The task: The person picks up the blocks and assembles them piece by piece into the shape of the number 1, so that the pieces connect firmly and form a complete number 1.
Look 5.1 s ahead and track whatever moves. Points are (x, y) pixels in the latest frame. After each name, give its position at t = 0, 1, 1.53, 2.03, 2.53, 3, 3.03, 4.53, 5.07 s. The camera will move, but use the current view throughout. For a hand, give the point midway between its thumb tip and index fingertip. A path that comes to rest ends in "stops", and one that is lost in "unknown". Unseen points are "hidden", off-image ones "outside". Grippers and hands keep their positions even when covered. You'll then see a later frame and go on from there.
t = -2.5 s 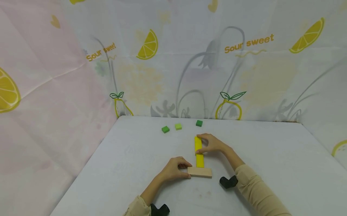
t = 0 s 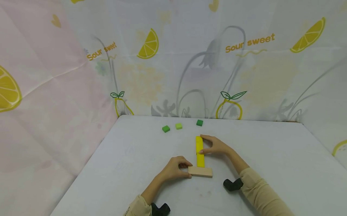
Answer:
right hand: (197, 144) (197, 143) (197, 144) (197, 144) (197, 142) (202, 131) (202, 130) (198, 123) (198, 126)

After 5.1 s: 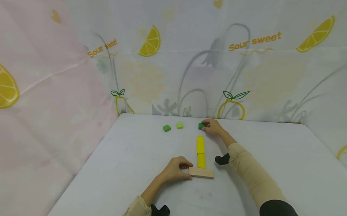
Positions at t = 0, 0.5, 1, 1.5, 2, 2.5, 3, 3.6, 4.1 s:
dark green block: (202, 126) (201, 129) (202, 132) stops
left hand: (190, 173) (190, 174) (190, 174) (190, 174) (190, 174) (188, 171) (182, 153) (178, 134) (175, 130)
right hand: (199, 126) (199, 130) (200, 133) stops

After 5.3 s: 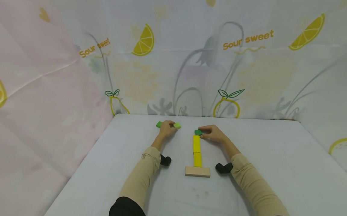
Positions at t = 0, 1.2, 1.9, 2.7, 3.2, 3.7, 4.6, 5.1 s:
lime green block: (177, 125) (188, 130) (191, 132) stops
left hand: (173, 126) (185, 131) (187, 133) stops

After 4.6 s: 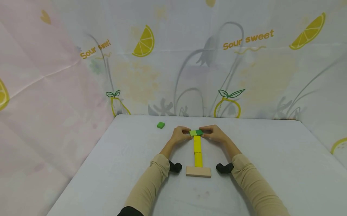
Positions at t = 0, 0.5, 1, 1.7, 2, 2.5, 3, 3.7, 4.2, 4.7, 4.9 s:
medium green block: (161, 125) (161, 125) (161, 125) (161, 125) (161, 125) (161, 125) (161, 125) (166, 127) (176, 131) (183, 132) (185, 132)
left hand: (189, 135) (190, 134) (187, 133) (165, 126) (160, 125) (156, 124) (157, 124) (161, 128) (172, 132) (179, 133) (180, 133)

